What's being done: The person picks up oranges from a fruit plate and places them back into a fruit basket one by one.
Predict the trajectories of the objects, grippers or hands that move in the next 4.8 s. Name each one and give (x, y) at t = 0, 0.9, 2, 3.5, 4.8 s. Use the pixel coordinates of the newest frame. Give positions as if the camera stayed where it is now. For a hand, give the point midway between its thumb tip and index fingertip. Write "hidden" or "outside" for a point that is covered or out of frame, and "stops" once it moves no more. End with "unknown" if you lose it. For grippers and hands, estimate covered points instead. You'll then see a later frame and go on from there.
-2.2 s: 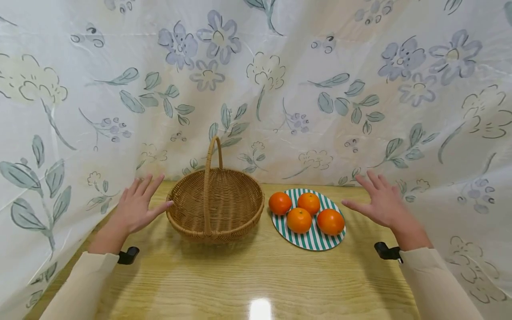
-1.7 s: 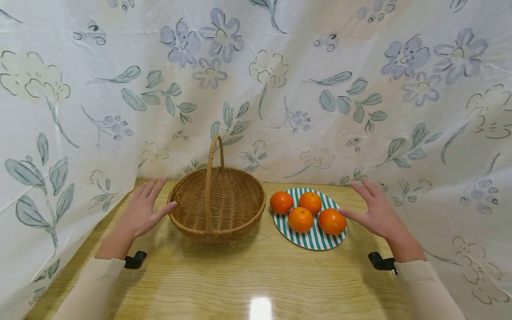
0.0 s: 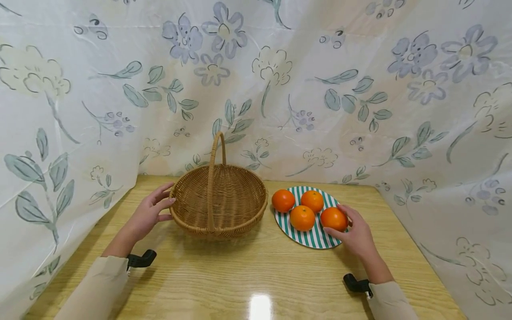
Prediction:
orange: (334, 220) (334, 221) (328, 216) (283, 190) (250, 177)
right hand: (334, 216) (333, 216) (327, 211) (283, 186) (248, 171)

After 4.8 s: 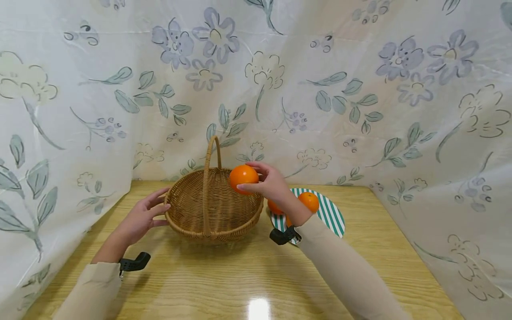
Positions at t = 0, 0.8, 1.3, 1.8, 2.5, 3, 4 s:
orange: (244, 180) (230, 181) (220, 174) (209, 176) (188, 189) (187, 195) (186, 207)
right hand: (243, 175) (225, 172) (217, 170) (210, 171) (197, 187) (197, 192) (198, 198)

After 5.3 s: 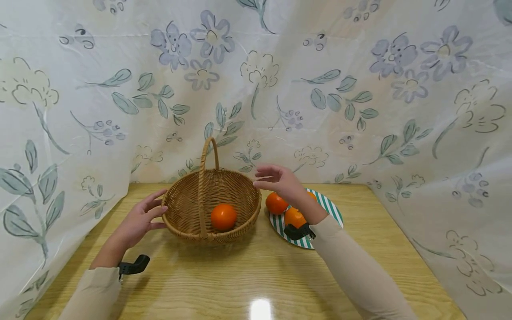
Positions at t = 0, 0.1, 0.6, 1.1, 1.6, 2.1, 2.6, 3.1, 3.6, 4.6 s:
orange: (296, 220) (296, 220) (296, 220) (296, 220) (295, 215) (296, 215) (295, 216) (293, 218) (288, 218) (268, 205)
right hand: (257, 178) (263, 179) (293, 198) (302, 211) (300, 215) (297, 215) (297, 215) (295, 217) (291, 218) (270, 206)

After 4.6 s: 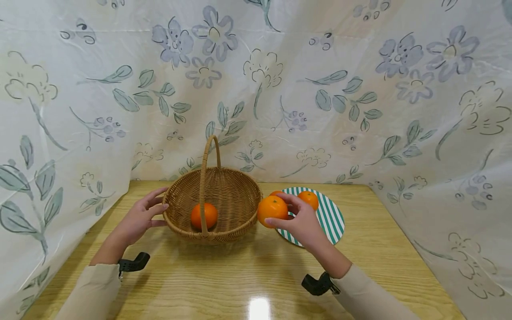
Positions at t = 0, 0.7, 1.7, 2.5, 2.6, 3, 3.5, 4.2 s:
orange: (272, 212) (256, 195) (227, 180) (216, 174) (216, 175) (214, 182) (212, 189) (200, 201)
right hand: (272, 208) (256, 192) (225, 175) (214, 171) (214, 172) (212, 179) (212, 187) (210, 193)

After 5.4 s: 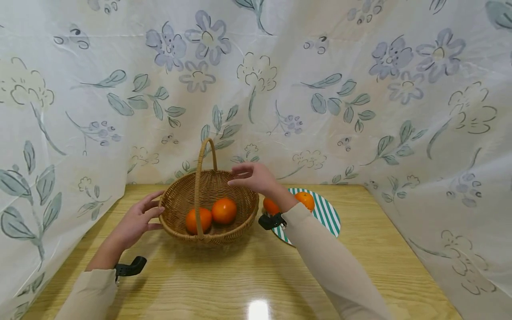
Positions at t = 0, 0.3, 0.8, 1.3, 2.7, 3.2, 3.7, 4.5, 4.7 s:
right hand: (230, 178) (243, 177) (270, 183) (295, 188) (306, 194) stops

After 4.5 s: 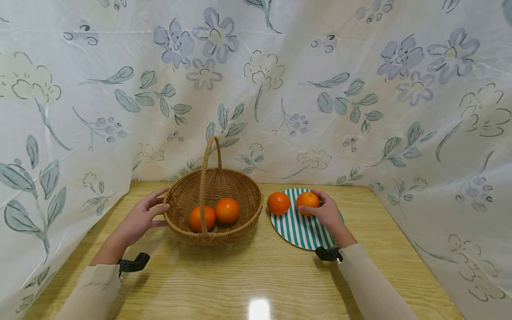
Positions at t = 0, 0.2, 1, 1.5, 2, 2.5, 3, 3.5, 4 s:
orange: (308, 204) (308, 204) (302, 208) (291, 203) (269, 192) (247, 182) (233, 175) (218, 176) (209, 184)
right hand: (308, 198) (308, 199) (300, 204) (289, 200) (268, 188) (243, 178) (229, 171) (213, 173) (208, 179)

